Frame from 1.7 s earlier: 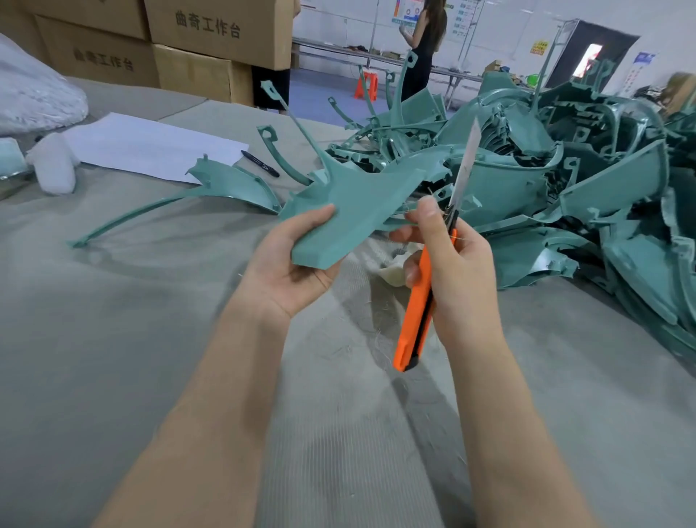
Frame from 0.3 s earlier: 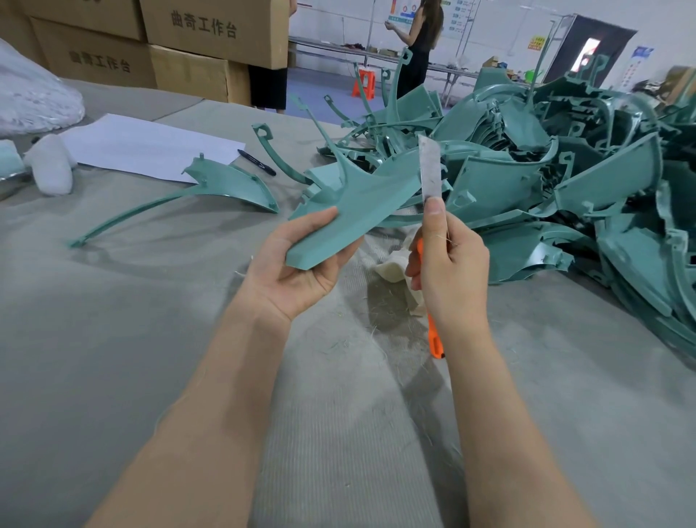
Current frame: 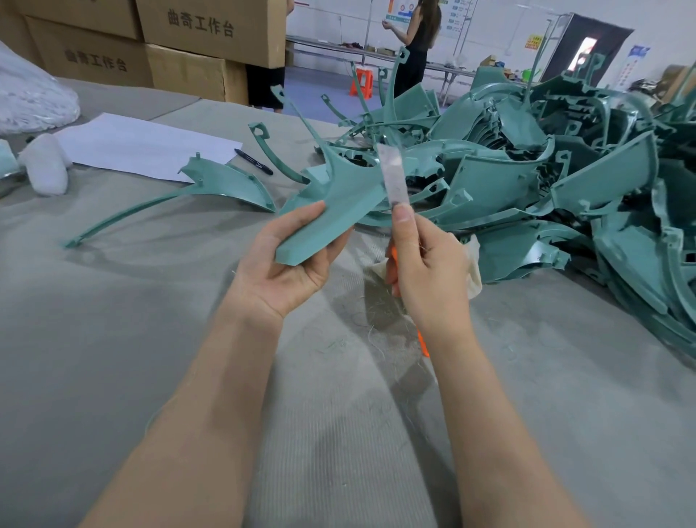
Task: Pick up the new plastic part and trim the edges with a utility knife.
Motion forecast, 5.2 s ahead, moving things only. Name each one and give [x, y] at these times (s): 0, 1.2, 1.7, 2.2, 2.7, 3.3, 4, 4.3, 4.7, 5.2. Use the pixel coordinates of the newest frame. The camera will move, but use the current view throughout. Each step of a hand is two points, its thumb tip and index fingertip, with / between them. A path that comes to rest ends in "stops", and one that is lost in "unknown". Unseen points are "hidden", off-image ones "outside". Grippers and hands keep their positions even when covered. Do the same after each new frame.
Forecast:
green plastic part: [339, 202] [369, 207] [357, 228] [338, 212] [347, 218] [340, 217] [340, 208] [329, 206] [343, 195] [344, 194]
orange utility knife: [400, 248] [439, 282] [456, 271] [436, 219] [436, 231] [401, 218] [402, 208] [365, 216] [337, 237] [337, 249]
left hand: [328, 213]/[347, 206] [358, 201]/[385, 225] [335, 219]/[351, 216] [316, 223]/[322, 219] [323, 229]/[335, 224] [320, 229]/[335, 220] [322, 222]/[345, 206] [320, 218]/[344, 210] [315, 221]/[341, 205] [315, 219]/[332, 205]
right hand: [398, 202]/[392, 257] [432, 225]/[428, 216] [431, 231]/[432, 223] [446, 194]/[432, 247] [450, 193]/[438, 252] [408, 210]/[411, 265] [410, 209]/[410, 258] [375, 219]/[385, 265] [343, 236]/[362, 281] [336, 234]/[348, 286]

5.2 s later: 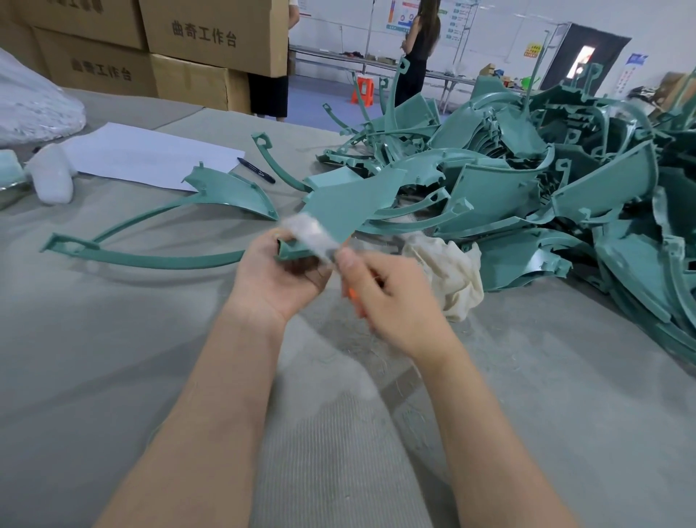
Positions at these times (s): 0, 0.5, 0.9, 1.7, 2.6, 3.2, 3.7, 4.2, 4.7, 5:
green plastic part: [346, 204] [339, 209] [343, 210] [321, 194] [261, 193] [218, 186] [227, 196] [259, 208] [287, 218] [319, 231]
orange utility knife: [339, 259] [405, 212] [404, 212] [353, 319] [411, 337] [371, 322] [331, 307] [383, 322] stops
left hand: [317, 229]/[334, 215] [316, 224]/[332, 210] [323, 226]/[345, 213] [297, 207]/[312, 198] [251, 202]/[254, 187] [220, 195]/[216, 176] [226, 204]/[221, 187] unknown
right hand: [338, 244]/[350, 295] [410, 212]/[404, 261] [407, 215]/[407, 264] [326, 274]/[339, 324] [288, 264]/[321, 274] [292, 314]/[281, 297] [315, 304]/[324, 289] unknown

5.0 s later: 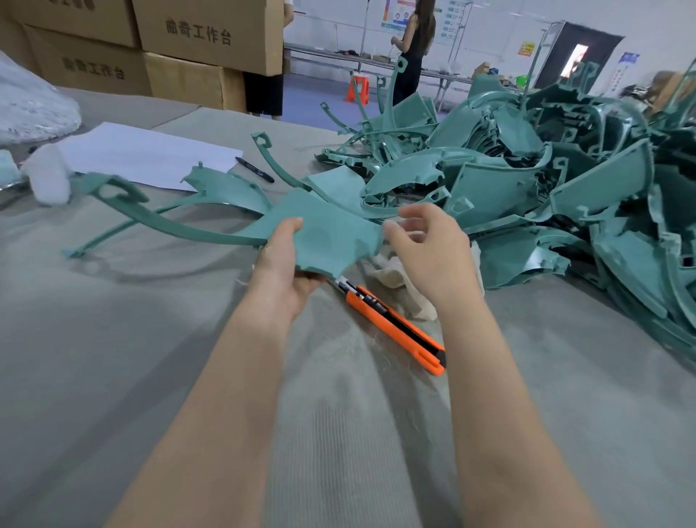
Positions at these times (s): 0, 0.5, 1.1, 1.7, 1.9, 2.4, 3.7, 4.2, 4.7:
green plastic part: [321, 231] [357, 216] [317, 195] [306, 200] [310, 197] [320, 194] [348, 215] [342, 223] [340, 212]
orange utility knife: [386, 319] [386, 319] [386, 319] [392, 278] [420, 235] [418, 220] [415, 236] [415, 238] [348, 256]
left hand: [307, 219]/[315, 221] [338, 180]/[359, 194] [317, 205]/[322, 193] [301, 211]/[305, 202] [303, 211]/[315, 204] [307, 210]/[310, 205] [334, 226]/[343, 220] [328, 237]/[343, 229] [309, 233]/[325, 232]
right hand: [384, 219]/[393, 206] [384, 219]/[392, 232] [410, 242]/[388, 236] [380, 268]/[387, 289] [407, 238]/[416, 235] [399, 199]/[401, 235] [417, 208]/[419, 263] [413, 209]/[415, 265] [334, 244]/[357, 290]

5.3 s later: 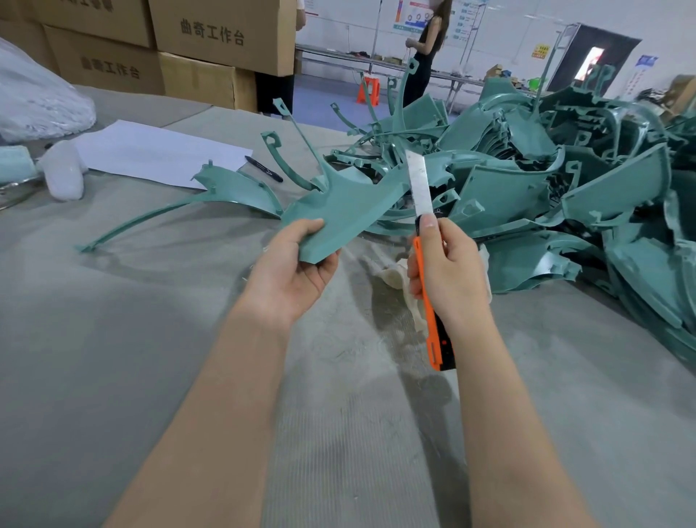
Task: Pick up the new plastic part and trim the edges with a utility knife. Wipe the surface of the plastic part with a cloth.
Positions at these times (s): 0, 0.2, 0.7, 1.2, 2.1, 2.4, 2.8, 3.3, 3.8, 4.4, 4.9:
green plastic part: [346, 207] [347, 207] [339, 212] [322, 213] [335, 184] [292, 194] [301, 202] [328, 186] [354, 183] [354, 196] [399, 218]
orange utility knife: [427, 272] [423, 271] [395, 270] [390, 272] [464, 291] [364, 304] [380, 338] stops
off-white cloth: [399, 279] [399, 279] [399, 279] [399, 279] [399, 279] [399, 279] [431, 270] [411, 227] [352, 234] [438, 211] [422, 231]
left hand: [326, 223]/[326, 220] [328, 224]/[330, 219] [323, 226]/[337, 223] [316, 222]/[317, 217] [315, 190]/[323, 179] [276, 202]/[275, 188] [291, 208]/[292, 198] [334, 206]/[341, 199] [346, 207]/[357, 190] [336, 200]/[349, 184] [376, 220]/[389, 203]
right hand: [427, 215]/[417, 251] [422, 214]/[416, 256] [384, 223]/[385, 265] [375, 227]/[374, 265] [445, 240]/[455, 254] [329, 295]/[345, 286] [427, 279]/[448, 260] [448, 208]/[469, 166] [352, 237]/[363, 193] [453, 187]/[441, 195] unknown

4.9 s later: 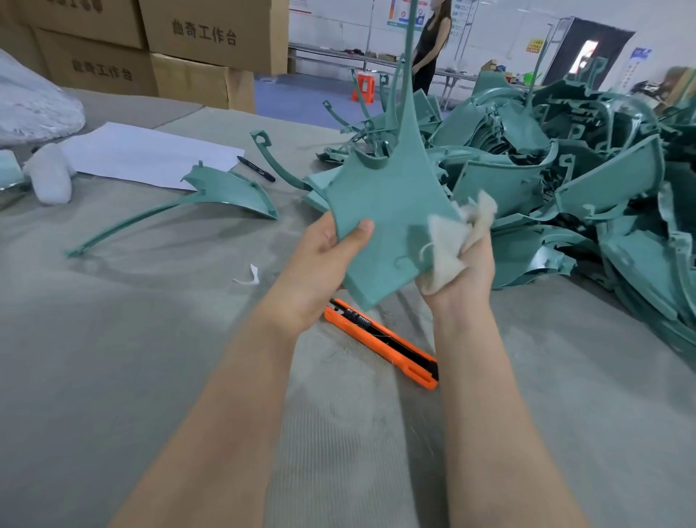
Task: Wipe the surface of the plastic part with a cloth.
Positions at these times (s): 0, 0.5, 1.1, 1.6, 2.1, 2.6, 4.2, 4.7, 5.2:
green plastic part: [389, 216] [368, 191] [376, 215] [307, 186] [293, 187] [386, 190] [349, 220] [359, 237] [349, 259]
off-white cloth: [414, 228] [396, 253] [422, 255] [326, 288] [357, 264] [422, 274] [408, 276] [418, 278] [433, 282]
left hand: [366, 218]/[379, 201] [363, 218]/[369, 206] [362, 215]/[373, 207] [286, 186]/[289, 193] [265, 187]/[272, 182] [366, 199]/[373, 207] [335, 221]/[347, 218] [323, 221]/[351, 211] [336, 237]/[348, 236]

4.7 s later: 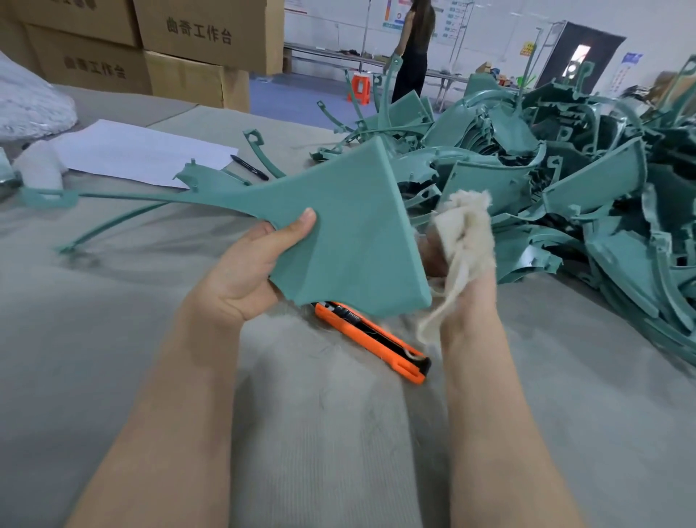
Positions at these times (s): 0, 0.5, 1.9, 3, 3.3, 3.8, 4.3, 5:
green plastic part: [348, 234] [339, 256] [306, 196] [316, 200] [345, 211] [342, 240] [310, 188] [354, 233]
off-white cloth: [403, 273] [412, 275] [334, 289] [345, 275] [380, 280] [420, 320] [340, 302] [472, 277]
left hand: [313, 218]/[341, 209] [326, 235]/[338, 234] [304, 206]/[327, 205] [321, 211]/[320, 219] [349, 220]/[343, 210] [342, 247]/[345, 235] [339, 212]/[337, 200] [336, 243]/[343, 228]

